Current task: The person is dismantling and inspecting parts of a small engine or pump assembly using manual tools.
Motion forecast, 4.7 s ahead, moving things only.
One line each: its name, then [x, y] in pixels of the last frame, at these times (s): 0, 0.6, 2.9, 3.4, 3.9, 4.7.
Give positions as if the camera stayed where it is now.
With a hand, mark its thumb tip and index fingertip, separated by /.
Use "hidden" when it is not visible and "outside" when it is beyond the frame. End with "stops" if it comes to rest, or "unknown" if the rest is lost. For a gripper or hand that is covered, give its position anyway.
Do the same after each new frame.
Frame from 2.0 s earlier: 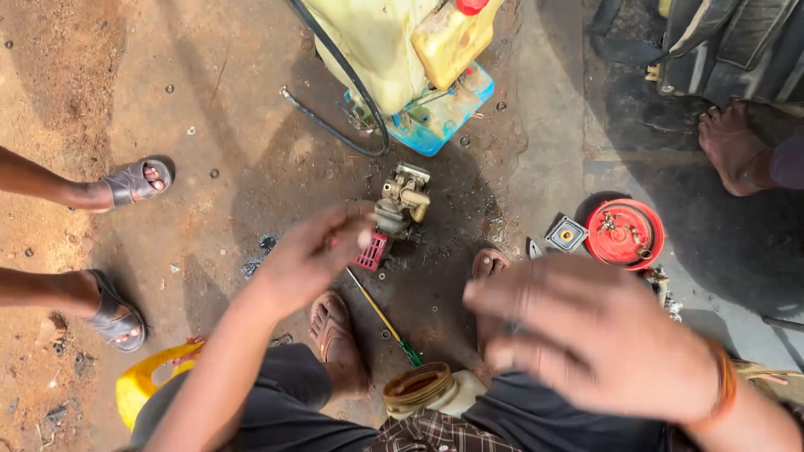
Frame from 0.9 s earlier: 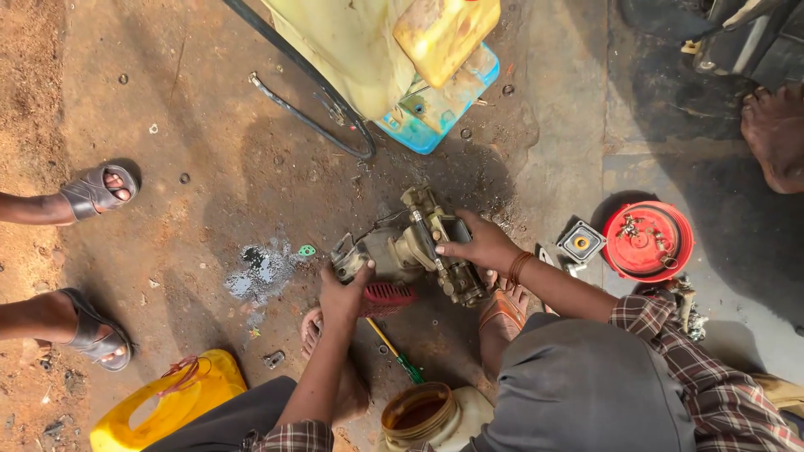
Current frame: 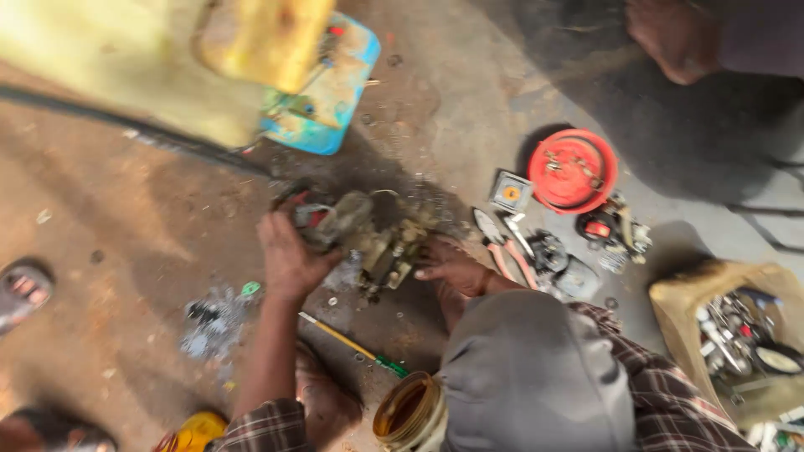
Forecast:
small engine with red cover: [333, 223] [312, 218] [309, 184] stops
brass pump head assembly: [396, 255] [373, 253] [363, 165] stops
left hand: [337, 253]/[292, 202] [307, 243]/[247, 205] [293, 235]/[261, 224] unknown
right hand: [414, 265]/[410, 235] [545, 352]/[546, 337] [673, 381]/[677, 396] [668, 371]/[676, 384] [713, 384]/[711, 391] outside

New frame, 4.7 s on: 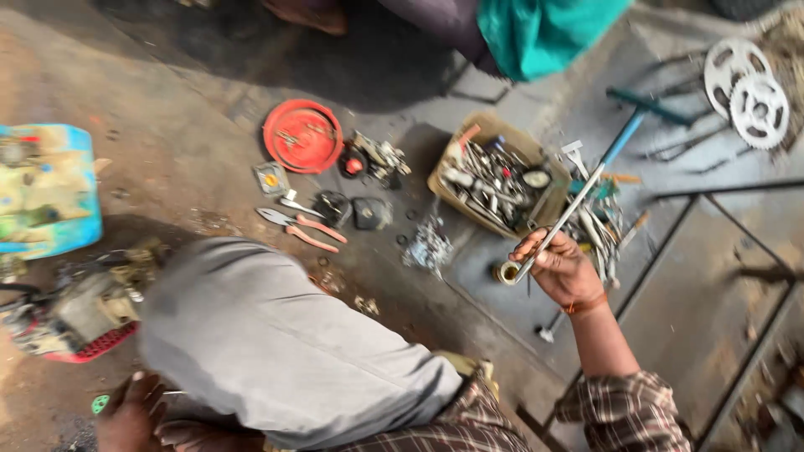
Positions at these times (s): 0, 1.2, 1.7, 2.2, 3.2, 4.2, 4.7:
small engine with red cover: [78, 314] [46, 363] [44, 365] [44, 365] [45, 361] [41, 364] [37, 367]
brass pump head assembly: [141, 270] [156, 296] [160, 288] [162, 290] [167, 292] [169, 323] [163, 343]
blue T-handle socket wrench: [588, 186] [59, 200] [44, 200] [85, 202] [25, 193] [60, 208] [65, 211]
left hand: [139, 376]/[142, 372] [146, 293]/[103, 284] [146, 294]/[111, 281] [150, 294]/[115, 283] [150, 298]/[126, 282] [153, 312]/[130, 293] [136, 296]/[132, 300]
right hand: [555, 247]/[542, 231] outside outside [30, 134]/[12, 116] outside [7, 110]/outside [41, 166]/[69, 186]

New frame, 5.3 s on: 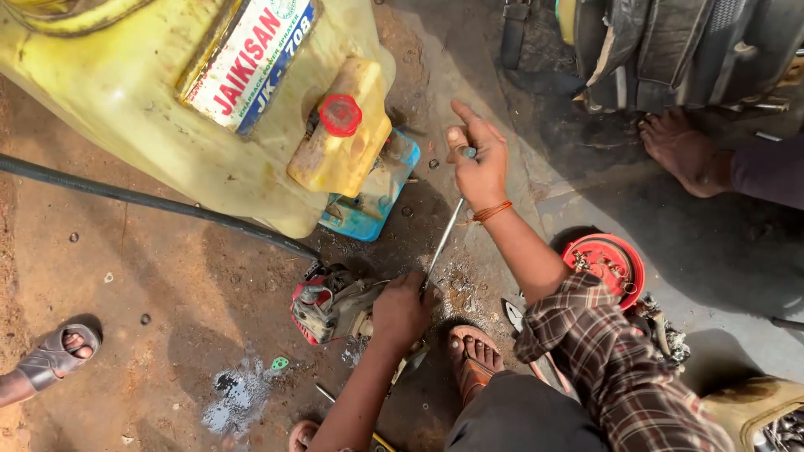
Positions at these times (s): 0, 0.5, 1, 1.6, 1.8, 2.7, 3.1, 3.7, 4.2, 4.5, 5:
small engine with red cover: [332, 308] [333, 297] [332, 294] [328, 301] [326, 299] [325, 304] [327, 300] [327, 303] [323, 304] [321, 304] [321, 295]
brass pump head assembly: [412, 352] [412, 344] [416, 342] hidden hidden hidden hidden hidden hidden [403, 351] [395, 349]
blue T-handle socket wrench: [452, 218] [474, 214] [464, 214] [467, 221] [464, 208] [451, 205] [455, 206] [459, 213] [453, 211] [463, 215] [465, 221]
left hand: [431, 292]/[419, 283] [432, 277]/[420, 280] [431, 274]/[418, 275] [432, 280]/[416, 277] [431, 275]/[417, 275] [427, 280]/[415, 280] [428, 284]/[413, 282] [425, 285]/[413, 284] [425, 287]/[410, 284] [431, 294]/[415, 290] [432, 307]/[424, 291]
right hand: [445, 136]/[452, 115] [463, 142]/[446, 153] [505, 153]/[483, 145] [500, 155]/[469, 159] [495, 165]/[485, 155] [490, 153]/[481, 155] [495, 157]/[478, 155] [468, 154]/[483, 153] [481, 165]/[470, 160] [506, 170]/[496, 162] [498, 145]/[483, 142]

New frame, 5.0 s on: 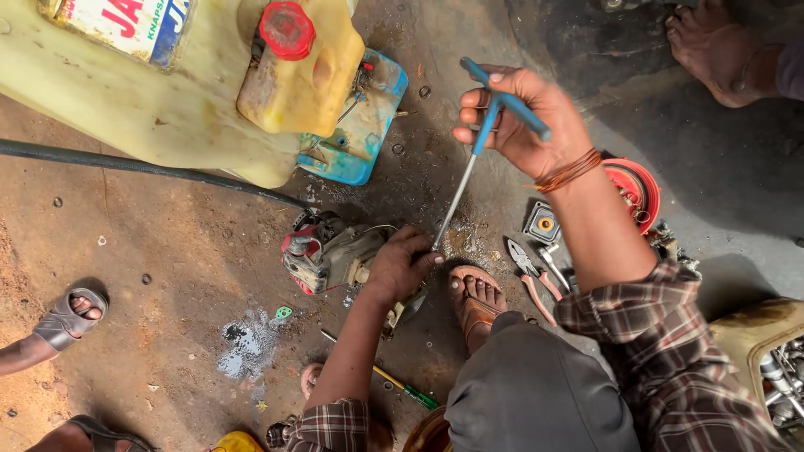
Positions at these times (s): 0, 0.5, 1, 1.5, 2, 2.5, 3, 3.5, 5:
brass pump head assembly: [404, 305] [416, 262] [413, 261] [413, 265] [417, 265] [408, 297] stops
blue T-handle socket wrench: [470, 166] [482, 176] [482, 177] [496, 185] [490, 168] [481, 166] [484, 163] [482, 164] [473, 160]
left hand: [441, 261]/[433, 243] [441, 262]/[412, 232] [435, 267]/[410, 239] [434, 264]/[410, 240] [438, 268]/[411, 241] [448, 230]/[440, 208] [458, 231]/[447, 225] [462, 233]/[442, 231] [439, 255]/[429, 241]
right hand: [505, 68]/[488, 66] [506, 113]/[516, 79] [478, 99]/[495, 61] [519, 73]/[464, 82] [543, 101]/[519, 86] [522, 120]/[513, 108] [510, 115]/[504, 102] [512, 107]/[503, 104] [522, 97]/[487, 100]

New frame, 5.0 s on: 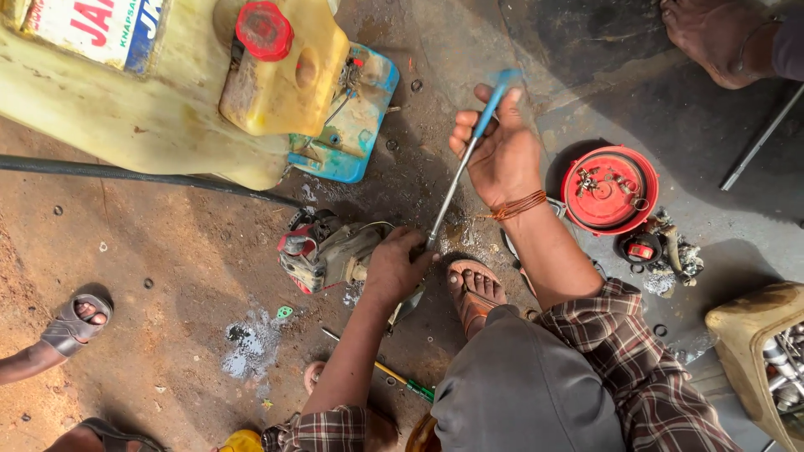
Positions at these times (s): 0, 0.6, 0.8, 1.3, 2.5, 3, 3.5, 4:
small engine with red cover: [322, 255] [318, 255] [321, 253] [322, 253] [326, 249] [345, 249] [326, 260] [316, 267]
brass pump head assembly: [407, 301] [406, 302] [408, 301] [400, 296] [414, 285] [412, 284] [400, 280] [401, 277]
blue T-handle socket wrench: [465, 161] [470, 158] [483, 165] [495, 167] [486, 147] stops
long metal bolt: hidden hidden hidden hidden [454, 220] [529, 236] [593, 258] [593, 258]
left hand: [435, 259]/[424, 245] [434, 259]/[422, 247] [434, 260]/[423, 247] [420, 239]/[415, 229] [409, 226]/[406, 217] [489, 265]/[476, 237] [407, 293]/[374, 262] [421, 289]/[392, 258]
right hand: [512, 94]/[476, 99] [510, 91]/[494, 86] [529, 87]/[490, 97] [515, 99]/[510, 91] [459, 213]/[459, 209] [531, 242]/[524, 240] [481, 259]/[483, 232] [435, 268]/[440, 261]

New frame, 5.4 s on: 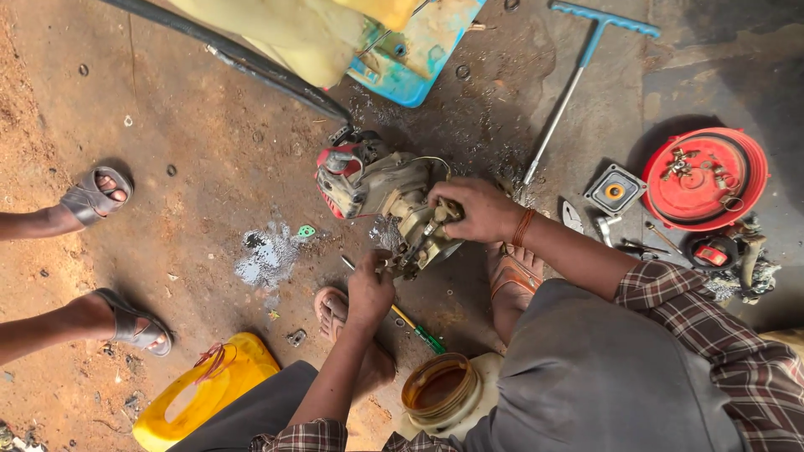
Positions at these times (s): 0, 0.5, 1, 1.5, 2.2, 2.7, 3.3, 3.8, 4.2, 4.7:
brass pump head assembly: [423, 236] [433, 236] [431, 230] [433, 227] [440, 228] [446, 226] [455, 209] [453, 260] outside outside
left hand: [388, 267]/[388, 253] [407, 269]/[401, 254] [412, 267]/[399, 257] [414, 264]/[399, 252] [415, 262]/[404, 251] [416, 262]/[407, 250] [451, 261]/[398, 204] [400, 300]/[453, 238] outside outside
right hand: [445, 232]/[431, 203] [450, 224]/[441, 205] [450, 226]/[440, 193] [435, 213]/[436, 195] [444, 206]/[441, 193] [443, 197]/[444, 189] [497, 153]/[489, 148] [476, 379]/[454, 181] outside outside

